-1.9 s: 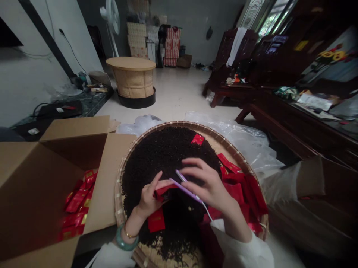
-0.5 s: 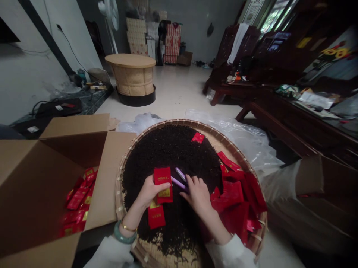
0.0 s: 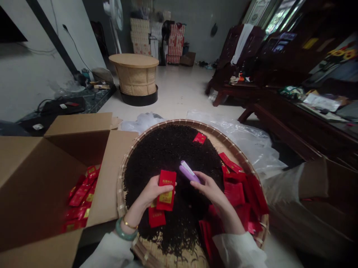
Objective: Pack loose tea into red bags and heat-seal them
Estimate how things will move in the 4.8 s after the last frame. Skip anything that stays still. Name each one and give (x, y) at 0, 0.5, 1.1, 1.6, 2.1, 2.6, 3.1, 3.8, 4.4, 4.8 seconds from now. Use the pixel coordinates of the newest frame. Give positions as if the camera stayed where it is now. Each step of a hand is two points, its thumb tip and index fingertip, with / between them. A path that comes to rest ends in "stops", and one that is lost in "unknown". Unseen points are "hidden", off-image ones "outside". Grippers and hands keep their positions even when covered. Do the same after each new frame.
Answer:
purple heat sealer: (191, 175) (179, 183) (180, 181) (181, 181) (180, 182) stops
red tea bag with gold label: (166, 190) (169, 199) (169, 198) (168, 196) (169, 197) (165, 202) (165, 202) (168, 199) (166, 203) (165, 203)
left hand: (175, 188)/(172, 180) (178, 196)/(176, 190) (178, 199)/(174, 192) (178, 197)/(175, 187) (174, 182)/(174, 175) (172, 179)/(172, 178) (173, 181)/(173, 177) (177, 190)/(176, 181) (172, 179)/(174, 180) (172, 178)/(173, 179)
right hand: (190, 181)/(189, 173) (177, 185)/(175, 182) (177, 182)/(177, 185) (181, 186)/(179, 182) (178, 186)/(176, 185) (173, 186)/(172, 184) stops

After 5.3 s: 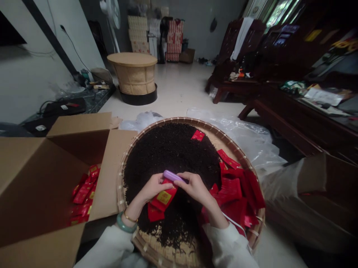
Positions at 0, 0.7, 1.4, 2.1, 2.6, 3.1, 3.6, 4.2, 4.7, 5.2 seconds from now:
purple heat sealer: (178, 179) (201, 187) stops
red tea bag with gold label: (164, 196) (173, 210) (54, 177) hidden hidden hidden hidden hidden hidden hidden
red tea bag with gold label: (156, 212) (156, 212) (155, 201) (170, 210) (173, 208) (171, 193) (173, 193) (169, 198) (172, 200) (165, 187)
left hand: (175, 186)/(175, 179) (176, 187)/(174, 192) (76, 183)/(85, 178) (163, 208)/(164, 209) (169, 211)/(172, 199) (172, 192)/(171, 201) (170, 195)/(174, 190) (166, 194)/(170, 197) (169, 197)/(175, 191) (161, 193)/(166, 177)
right hand: (175, 180)/(173, 177) (178, 185)/(178, 187) (156, 204)/(160, 185) (181, 203)/(180, 189) (184, 202)/(181, 204) (177, 193)/(173, 181) (181, 188)/(181, 192) (173, 199)/(168, 202) (174, 194)/(164, 199) (173, 175)/(158, 183)

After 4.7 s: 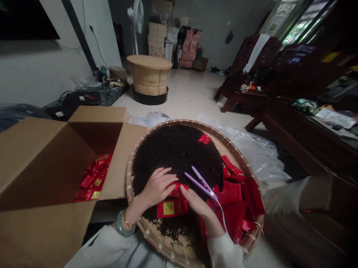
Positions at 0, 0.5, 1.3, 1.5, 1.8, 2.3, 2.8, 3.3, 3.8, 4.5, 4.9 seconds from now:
red tea bag with gold label: (176, 191) (171, 179) (154, 168) (148, 165) (146, 164) (149, 163) (154, 165) (158, 167) (160, 171) stops
left hand: (174, 188)/(179, 183) (165, 185)/(172, 171) (157, 170)/(154, 161) (152, 167)/(147, 158) (150, 166)/(145, 158) (152, 166)/(147, 157) (157, 167)/(152, 158) (160, 170)/(157, 160) (161, 174)/(162, 162) stops
right hand: (179, 185)/(168, 189) (180, 168)/(165, 174) (169, 165)/(169, 157) (147, 180)/(144, 165) (145, 171)/(143, 161) (161, 166)/(161, 156) (166, 174)/(163, 163) (176, 169)/(173, 159) (176, 173)/(166, 159) (173, 172)/(163, 167) (169, 173)/(163, 158)

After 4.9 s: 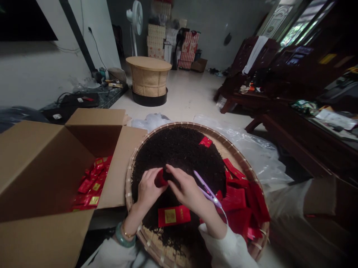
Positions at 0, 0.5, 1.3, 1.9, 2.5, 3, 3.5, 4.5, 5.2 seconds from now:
red tea bag with gold label: (161, 179) (160, 178) (160, 185) (160, 189) (159, 189) (163, 187) (169, 182) (174, 197) (178, 192)
left hand: (164, 180)/(163, 170) (161, 181)/(162, 168) (163, 189)/(166, 181) (161, 192)/(166, 185) (159, 192)/(168, 184) (168, 190)/(169, 188) (171, 184)/(174, 181) (181, 177)/(173, 180) (188, 204)/(187, 193)
right hand: (172, 180)/(165, 165) (162, 186)/(161, 184) (174, 188)/(167, 178) (167, 194)/(163, 194) (163, 196)/(159, 194) (176, 189)/(173, 192) (180, 187)/(172, 185) (181, 177)/(182, 176) (182, 178)/(183, 182)

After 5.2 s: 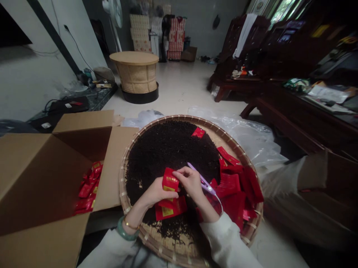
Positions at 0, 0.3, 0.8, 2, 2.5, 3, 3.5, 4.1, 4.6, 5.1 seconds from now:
purple heat sealer: (205, 183) (205, 183) (195, 170) (178, 173) (181, 169) (180, 171) (180, 171) (178, 174) (179, 174) (188, 169)
left hand: (180, 196)/(179, 186) (180, 187)/(177, 182) (180, 186)/(177, 182) (170, 167)/(171, 167) (181, 185)/(178, 180) (181, 184)/(177, 180) (178, 178)/(175, 166) (171, 171)/(172, 170) (174, 173)/(173, 168) (172, 172)/(170, 172)
right hand: (173, 172)/(175, 176) (180, 170)/(180, 165) (191, 175)/(192, 164) (173, 174)/(172, 174) (179, 169)/(176, 169) (176, 172)/(174, 170) (176, 174)/(173, 171) (174, 175)/(173, 178) (174, 175)/(173, 178) (185, 170)/(186, 163)

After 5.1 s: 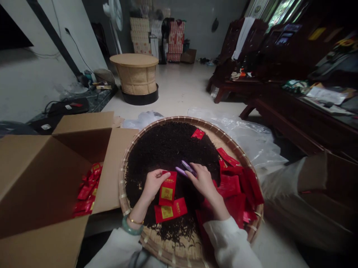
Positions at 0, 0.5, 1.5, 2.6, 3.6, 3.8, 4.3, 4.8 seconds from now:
purple heat sealer: (187, 170) (195, 176) stops
red tea bag with gold label: (167, 189) (179, 187) hidden hidden hidden hidden hidden hidden
red tea bag with gold label: (171, 211) (171, 211) (171, 213) (167, 199) (170, 191) (170, 189) (169, 181) (167, 182)
left hand: (172, 173)/(170, 174) (182, 165)/(182, 174) unknown
right hand: (185, 171)/(186, 164) (185, 168)/(183, 174) (183, 205)/(181, 204) (178, 188)/(173, 178) (174, 191)/(165, 187) (173, 194)/(165, 185) (178, 179)/(167, 179) (173, 173)/(160, 178)

